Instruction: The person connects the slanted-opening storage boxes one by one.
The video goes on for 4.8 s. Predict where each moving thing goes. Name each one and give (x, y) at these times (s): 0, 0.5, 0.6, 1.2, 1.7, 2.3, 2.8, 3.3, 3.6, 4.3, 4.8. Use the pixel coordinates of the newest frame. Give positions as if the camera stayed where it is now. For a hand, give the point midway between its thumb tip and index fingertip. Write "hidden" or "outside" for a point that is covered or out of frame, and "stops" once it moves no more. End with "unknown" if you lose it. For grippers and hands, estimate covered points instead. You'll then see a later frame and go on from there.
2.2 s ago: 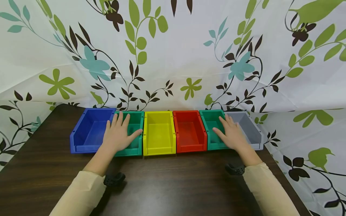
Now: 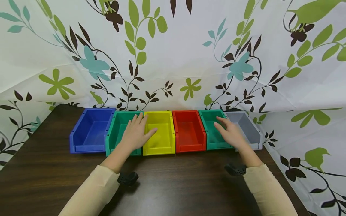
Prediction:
blue storage box: (92, 130) (92, 130) (92, 130) (92, 130) (93, 131) (86, 132) (84, 131) (85, 131) (86, 131) (88, 132) (88, 132)
green storage box: (124, 133) (124, 133) (124, 133) (124, 133) (124, 133) (120, 135) (119, 132) (123, 125) stops
left hand: (149, 122) (132, 120) (127, 119) (95, 117) (71, 125) (65, 127) (64, 126) (64, 126) (65, 126) (68, 128) (69, 128)
right hand: (216, 120) (194, 121) (190, 121) (162, 120) (142, 117) (132, 125) (133, 125) (138, 118) stops

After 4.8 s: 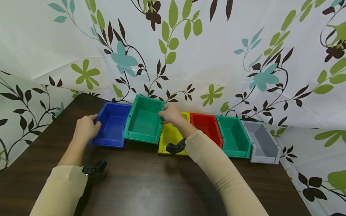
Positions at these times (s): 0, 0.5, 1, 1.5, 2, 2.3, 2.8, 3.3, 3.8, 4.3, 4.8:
green storage box: (144, 119) (144, 120) (144, 121) (144, 121) (145, 121) (144, 122) (145, 127) stops
left hand: (92, 119) (92, 118) (93, 118) (92, 119) (94, 119) (93, 119) (94, 119) (92, 120) (94, 118) (118, 114) (127, 118)
right hand: (158, 116) (159, 115) (155, 115) (122, 117) (123, 118) (122, 120) (123, 126) (124, 126) (143, 122) (170, 120) (188, 117)

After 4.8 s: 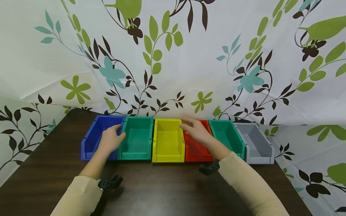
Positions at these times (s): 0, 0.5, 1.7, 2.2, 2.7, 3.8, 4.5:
green storage box: (136, 138) (134, 138) (131, 138) stops
yellow storage box: (169, 140) (169, 140) (163, 139) (163, 138) (164, 135) (160, 131) (161, 132)
left hand: (118, 129) (116, 129) (112, 130) stops
right hand: (178, 123) (182, 123) (172, 132) (173, 130) (176, 126) (170, 121) (164, 117)

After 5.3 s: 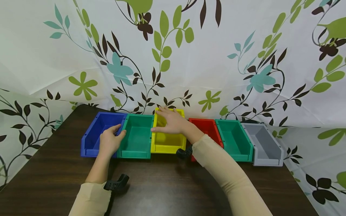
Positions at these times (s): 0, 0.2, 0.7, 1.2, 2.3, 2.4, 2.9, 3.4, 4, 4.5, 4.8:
yellow storage box: (169, 131) hidden hidden hidden hidden hidden (168, 133) (167, 136) stops

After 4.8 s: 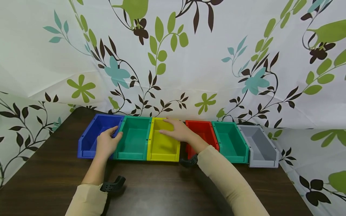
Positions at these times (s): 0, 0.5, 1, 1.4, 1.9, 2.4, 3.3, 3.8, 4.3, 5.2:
green storage box: (133, 138) (133, 138) (133, 138) (131, 138) (129, 138) (128, 137) (123, 137) (124, 137) (124, 137) (127, 138)
yellow storage box: (164, 139) (164, 139) (164, 139) (162, 139) (160, 139) (160, 139) (155, 139) (155, 138) (155, 138) (158, 140)
red storage box: (202, 140) (202, 140) (202, 140) (202, 140) (202, 140) (199, 141) (188, 141) (189, 139) (190, 135) (192, 135)
left hand: (115, 129) (115, 130) (115, 129) (113, 129) (118, 126) (142, 131) (136, 132) (137, 132) (137, 132) (140, 133)
right hand: (159, 126) (178, 125) (194, 125) (207, 123) (215, 121) (211, 122) (198, 132) (201, 131) (203, 129) (205, 127)

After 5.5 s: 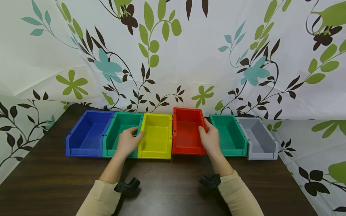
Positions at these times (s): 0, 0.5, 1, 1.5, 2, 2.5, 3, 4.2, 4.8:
blue storage box: (90, 133) (90, 134) (90, 134) (90, 134) (90, 134) (90, 134) (90, 134) (85, 134) (77, 135)
green storage box: (123, 135) (123, 135) (123, 135) (123, 135) (123, 135) (123, 135) (123, 135) (118, 134) (111, 134)
yellow storage box: (156, 136) (156, 136) (156, 136) (156, 136) (156, 136) (156, 135) (155, 135) (151, 135) (144, 134)
red storage box: (189, 131) (189, 131) (189, 131) (189, 131) (188, 132) (188, 133) (187, 135) (183, 135) (176, 134)
right hand: (202, 122) (199, 120) (174, 126) (172, 126) unknown

